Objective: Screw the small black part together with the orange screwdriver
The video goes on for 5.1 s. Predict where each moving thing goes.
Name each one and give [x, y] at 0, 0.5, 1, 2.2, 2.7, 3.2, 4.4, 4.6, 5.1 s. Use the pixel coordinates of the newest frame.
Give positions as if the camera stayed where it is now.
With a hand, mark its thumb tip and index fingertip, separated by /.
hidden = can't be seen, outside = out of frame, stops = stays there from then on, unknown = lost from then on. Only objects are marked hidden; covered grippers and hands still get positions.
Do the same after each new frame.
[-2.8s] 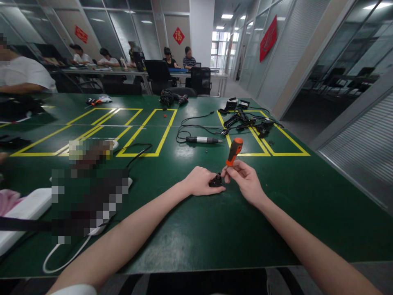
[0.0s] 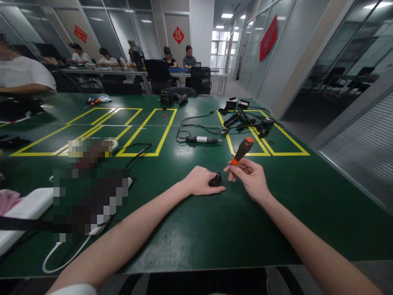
orange and black screwdriver: [238, 157] [238, 160] [239, 164] [232, 161] [230, 161] [236, 160] [237, 162] [232, 163] [235, 162]
right hand: [229, 166]/[227, 165] [227, 168]/[231, 170] [224, 174]/[229, 173] [226, 171]/[227, 171] [225, 172]/[226, 167] [226, 172]/[226, 169] [224, 172]/[227, 174] [223, 172]/[226, 171] [223, 171]/[227, 168]

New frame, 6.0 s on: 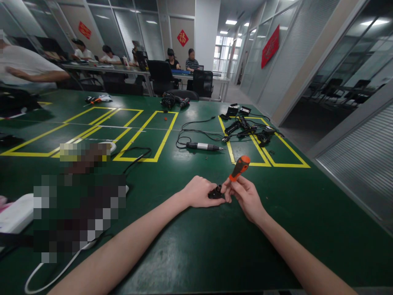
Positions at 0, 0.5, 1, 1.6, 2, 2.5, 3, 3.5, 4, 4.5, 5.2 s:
orange and black screwdriver: [235, 173] [235, 173] [237, 176] [236, 175] [235, 173] [236, 173] [231, 173] [228, 172] [230, 172] [225, 176] [216, 183]
left hand: [224, 200]/[210, 197] [224, 201]/[209, 198] [224, 201]/[209, 197] [224, 200]/[209, 197] [225, 201]/[210, 197] [224, 200]/[211, 196] [223, 202]/[216, 188] [215, 185]/[226, 169] [239, 169]/[250, 163] [227, 170]/[242, 163] [224, 182]/[247, 165]
right hand: [229, 181]/[226, 186] [231, 181]/[226, 188] [225, 185]/[227, 189] [226, 184]/[226, 189] [229, 181]/[230, 184] [228, 182]/[230, 183] [228, 182]/[224, 186] [227, 182]/[220, 188] [223, 188]/[218, 183] [219, 202]/[212, 193] [212, 207]/[207, 197]

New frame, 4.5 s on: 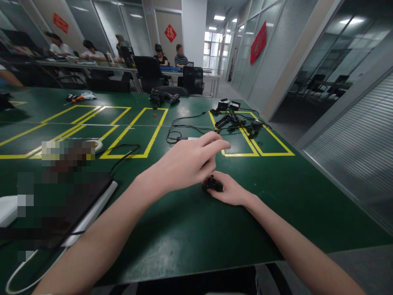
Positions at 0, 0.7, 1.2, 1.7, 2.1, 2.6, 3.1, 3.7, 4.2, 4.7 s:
orange and black screwdriver: [212, 163] [202, 169] [202, 167] [199, 165] [202, 169] [205, 169] [204, 169] stops
left hand: [213, 156]/[227, 149] [210, 168]/[231, 150] [207, 167]/[231, 143] [208, 164]/[229, 142] [207, 165]/[232, 145] [210, 166]/[228, 153] [209, 165]/[227, 155] [209, 166]/[228, 154] [208, 167]/[230, 153] [209, 166]/[230, 151]
right hand: [209, 191]/[202, 183] [203, 197]/[198, 188] stops

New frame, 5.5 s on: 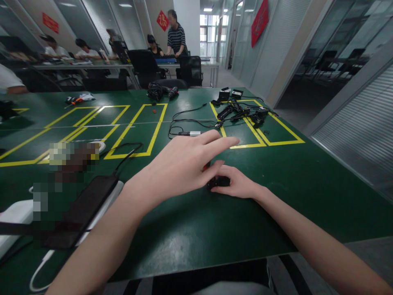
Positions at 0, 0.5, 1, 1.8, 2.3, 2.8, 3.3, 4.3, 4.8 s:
orange and black screwdriver: [207, 166] [208, 165] [209, 164] [207, 165] [204, 165] [202, 164] [198, 151] [180, 186] [180, 186]
left hand: [215, 161]/[237, 144] [211, 159]/[237, 141] [213, 162]/[236, 146] [216, 162]/[236, 146] [212, 157]/[230, 141] [213, 156]/[232, 142] [207, 143]/[224, 131] [215, 178]/[224, 175] [215, 179]/[222, 178]
right hand: [211, 191]/[210, 182] [211, 191]/[210, 182] [211, 191]/[211, 183] [211, 191]/[211, 182] [211, 191]/[210, 181] [211, 192]/[211, 182] [211, 191]/[210, 182] [222, 184]/[215, 186] [223, 186]/[215, 188]

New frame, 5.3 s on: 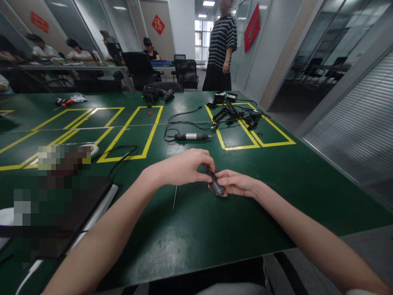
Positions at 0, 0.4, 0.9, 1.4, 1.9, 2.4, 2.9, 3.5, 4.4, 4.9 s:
orange and black screwdriver: [176, 188] [176, 188] [178, 175] [181, 159] [206, 152] [207, 154] [207, 154] [210, 156] [205, 151] [205, 154]
small black part: [215, 184] [214, 181] [217, 174] [214, 177] stops
left hand: [213, 181]/[213, 177] [208, 177]/[211, 175] [186, 170]/[186, 159] [188, 153]/[193, 144] [210, 146]/[211, 128] [210, 148]/[210, 135] [210, 150]/[209, 137] [207, 149]/[215, 141] [213, 149]/[220, 140] [207, 158]/[214, 147]
right hand: [216, 184]/[208, 186] [215, 182]/[208, 184] [209, 184]/[212, 175] [208, 186]/[209, 177] [209, 183]/[208, 176] [209, 183]/[208, 176] [208, 184]/[207, 176] [209, 183]/[208, 176] [209, 184]/[209, 180] [209, 185]/[211, 181]

